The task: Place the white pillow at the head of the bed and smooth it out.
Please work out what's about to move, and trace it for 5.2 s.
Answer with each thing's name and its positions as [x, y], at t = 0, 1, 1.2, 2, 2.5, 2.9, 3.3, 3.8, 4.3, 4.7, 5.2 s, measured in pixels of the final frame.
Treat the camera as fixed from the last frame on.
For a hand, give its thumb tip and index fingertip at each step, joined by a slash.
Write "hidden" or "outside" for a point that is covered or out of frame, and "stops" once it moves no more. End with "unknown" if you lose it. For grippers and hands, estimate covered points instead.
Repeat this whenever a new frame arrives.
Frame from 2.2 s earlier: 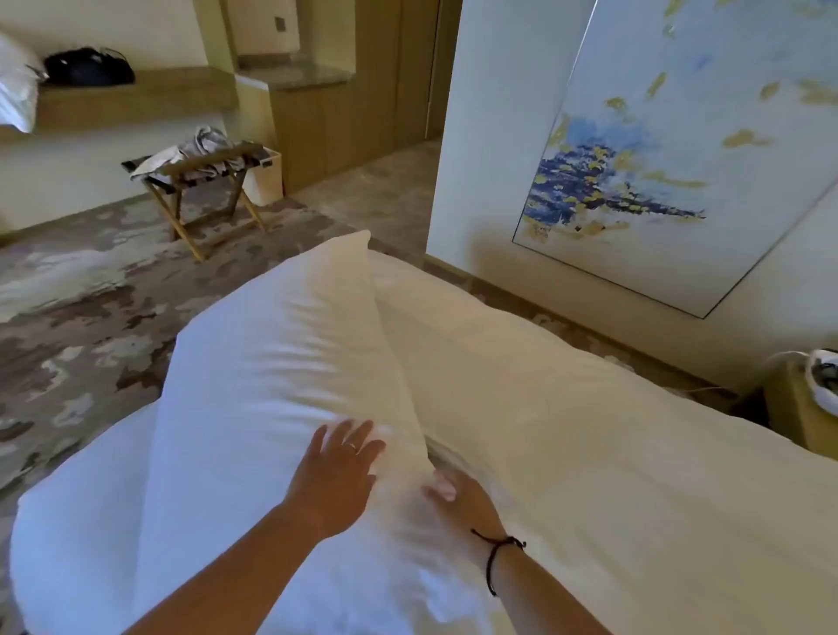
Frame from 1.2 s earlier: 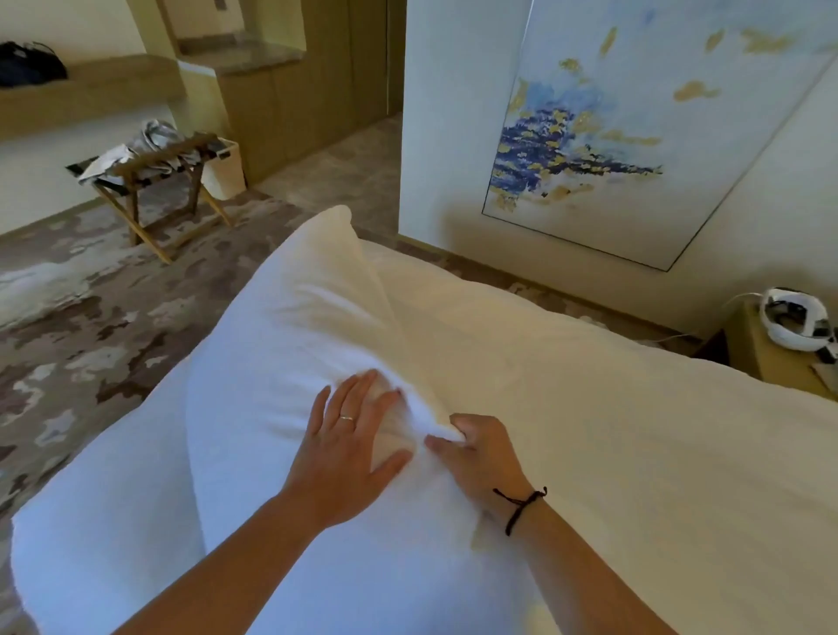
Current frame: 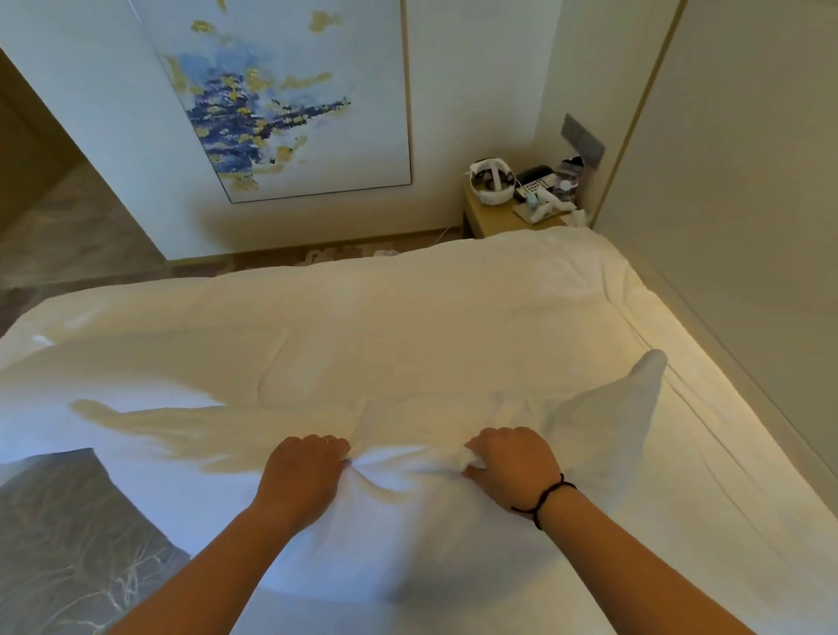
large white pillow: [386, 491] [735, 363] outside outside stops
smaller white pillow: [131, 373] [131, 373] [131, 373] [131, 373] [131, 373] [131, 373] [131, 373] [99, 403] [103, 404] [190, 435] [351, 460]
left hand: [342, 464]/[337, 468] [619, 238]/[617, 247] [751, 223]/[758, 209] [721, 373]/[709, 366] [393, 458]/[404, 459] [206, 533]/[203, 520] [110, 520]/[93, 508] [131, 495]/[103, 488] [134, 508]/[95, 489] [181, 469]/[160, 422] [333, 460]/[333, 441]
right hand: [460, 461]/[470, 451] [760, 331]/[752, 338] outside [743, 360]/[745, 343] [479, 407]/[469, 397] [289, 491]/[287, 477] [193, 463]/[195, 438] [205, 425]/[181, 393] [187, 421]/[185, 422] [254, 459]/[261, 445] [486, 454]/[507, 453]

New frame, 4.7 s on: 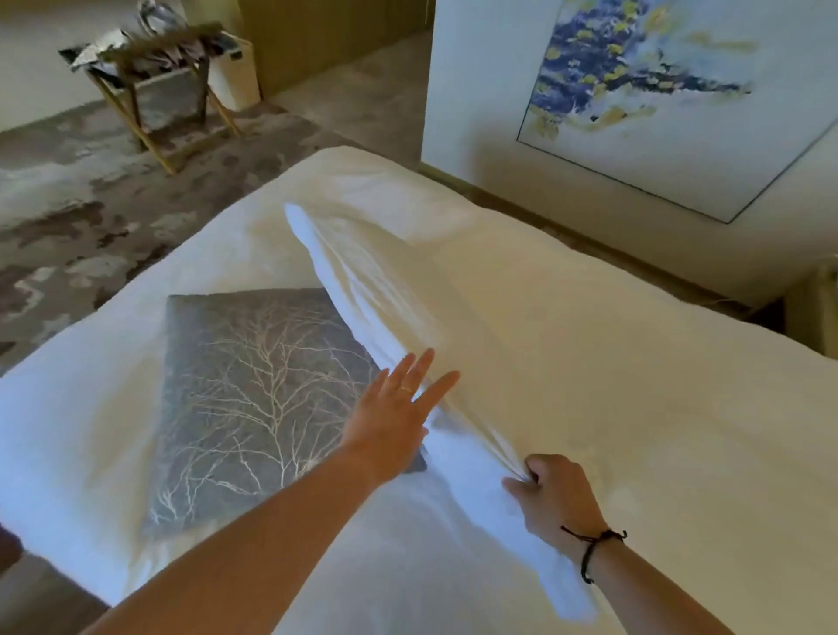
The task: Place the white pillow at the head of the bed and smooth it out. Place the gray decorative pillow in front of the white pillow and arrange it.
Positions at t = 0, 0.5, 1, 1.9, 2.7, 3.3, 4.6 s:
smaller white pillow: [426, 373] [580, 548] [641, 572] outside outside outside hidden
left hand: [427, 423]/[450, 367] [614, 576]/[621, 546] [837, 606]/[790, 582] outside outside outside [303, 482]/[284, 443]
right hand: [510, 482]/[547, 489] outside outside outside outside outside [394, 435]/[407, 448]

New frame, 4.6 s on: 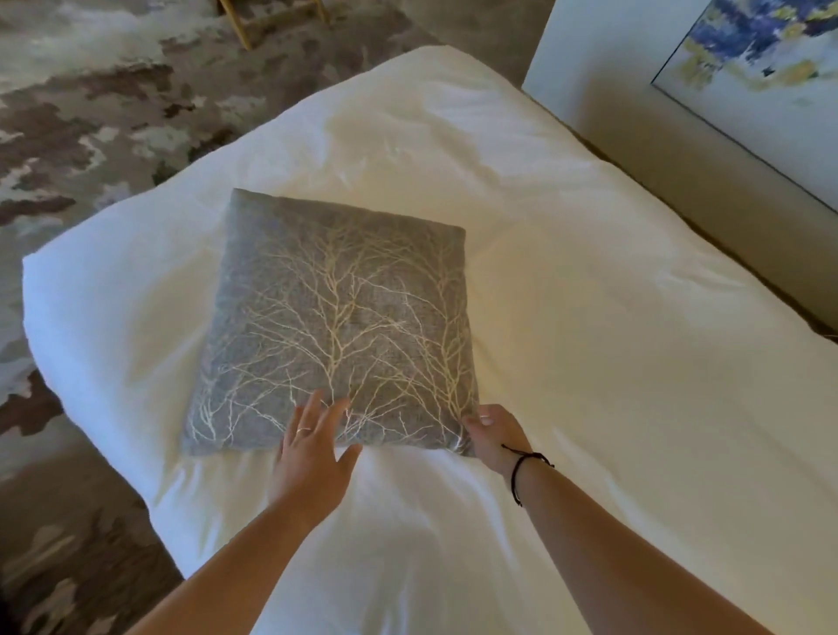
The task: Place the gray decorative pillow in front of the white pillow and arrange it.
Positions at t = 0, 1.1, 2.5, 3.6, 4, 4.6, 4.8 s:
gray pillow with branch pattern: [334, 327] [719, 510] outside outside stops
left hand: [357, 442]/[344, 392] outside/[713, 566] outside unknown
right hand: [467, 414]/[475, 430] outside unknown

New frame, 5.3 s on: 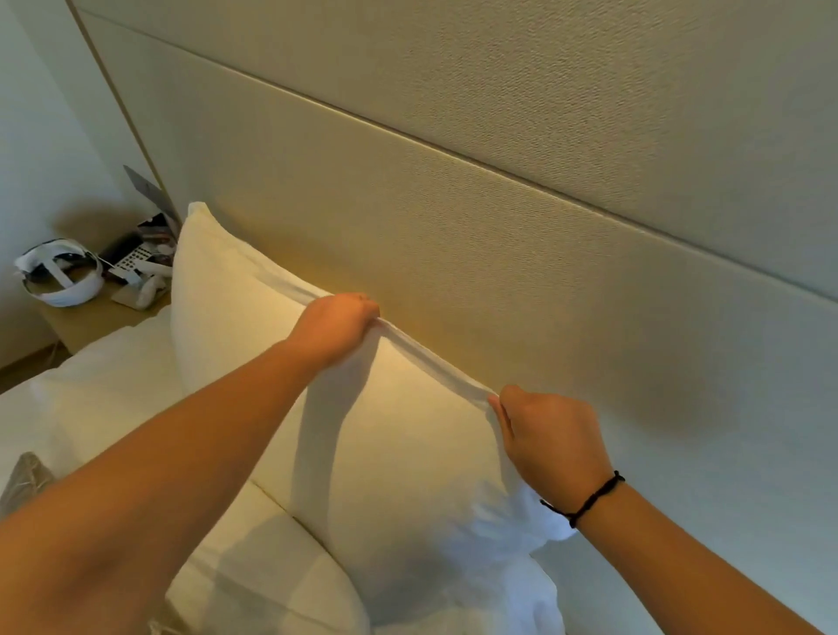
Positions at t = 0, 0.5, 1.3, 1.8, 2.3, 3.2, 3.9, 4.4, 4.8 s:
large white pillow: [347, 432] [348, 418] [335, 401] [344, 427] [342, 418] [358, 404] stops
smaller white pillow: [216, 537] [216, 537] [216, 537] [216, 537] [216, 537] [182, 502] [199, 524] [214, 554] [234, 557]
left hand: [373, 318]/[373, 321] [376, 325]/[379, 325] [307, 295]/[304, 295] [289, 306]/[298, 306] [287, 317]/[281, 326] [148, 450]/[172, 425] [191, 436]/[195, 431] [230, 450]/[224, 464] [251, 438]/[250, 446]
right hand: [505, 423]/[517, 432] [399, 351]/[392, 336] [425, 403]/[408, 391] [418, 419]/[443, 391] [463, 424]/[480, 445] [239, 567]/[262, 511] [306, 518]/[319, 534] [333, 537]/[354, 564] [390, 567]/[370, 563]

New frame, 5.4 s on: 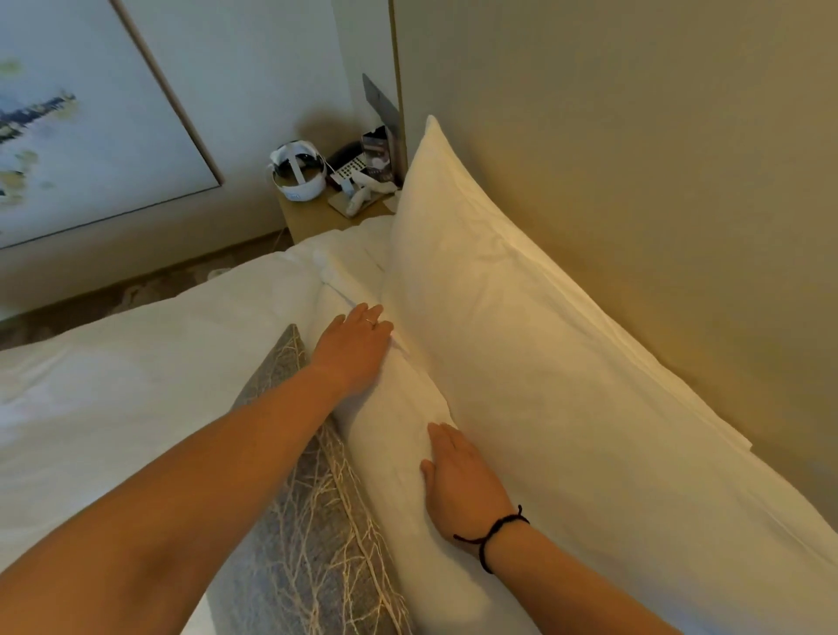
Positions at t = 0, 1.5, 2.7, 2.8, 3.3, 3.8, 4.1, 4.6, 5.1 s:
smaller white pillow: [393, 452] [403, 448] [428, 488] [427, 481] [440, 397] stops
gray pillow with branch pattern: [301, 517] [301, 517] [301, 517] [301, 517] [301, 517] [300, 543] [316, 527] [339, 478] [298, 495]
left hand: [380, 345]/[388, 322] [362, 368]/[353, 370] [436, 441]/[442, 438] [444, 451]/[445, 444] [378, 432]/[368, 397] [229, 565]/[209, 557] [260, 523]/[242, 518] [295, 455]/[281, 462] [342, 484]/[288, 440]
right hand: [423, 453]/[430, 412] [440, 523]/[470, 520] [551, 630]/outside outside [514, 602]/[526, 579] [276, 550]/[277, 487] [318, 498]/[300, 487] [355, 458]/[341, 431] [431, 526]/[440, 468]

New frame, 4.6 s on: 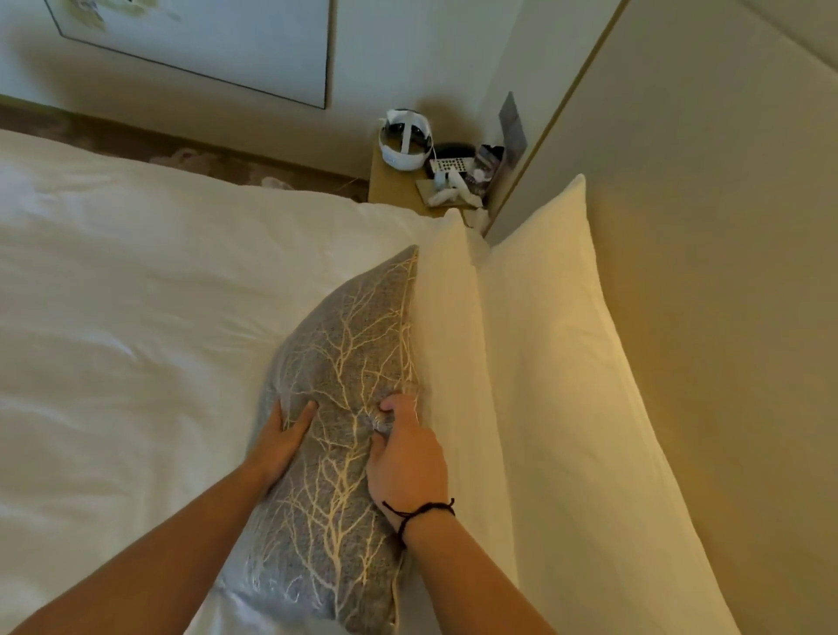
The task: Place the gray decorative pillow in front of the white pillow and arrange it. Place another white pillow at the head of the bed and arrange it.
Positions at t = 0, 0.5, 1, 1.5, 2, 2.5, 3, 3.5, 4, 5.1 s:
large white pillow: [576, 419] [576, 419] [576, 419] [576, 419] [616, 570] outside hidden hidden hidden hidden
smaller white pillow: [458, 406] [458, 406] [442, 478] [451, 531] [479, 634] [479, 634] hidden hidden hidden hidden
gray pillow with branch pattern: [334, 439] [323, 439] [333, 444] [336, 490] [377, 627] outside hidden hidden hidden hidden
left hand: [313, 399]/[284, 393] [378, 457]/[339, 389] [411, 527]/[359, 430] [421, 541]/[363, 447] outside/[376, 538] outside unknown
right hand: [379, 435]/[380, 404] [440, 537]/[464, 489] outside outside outside outside unknown

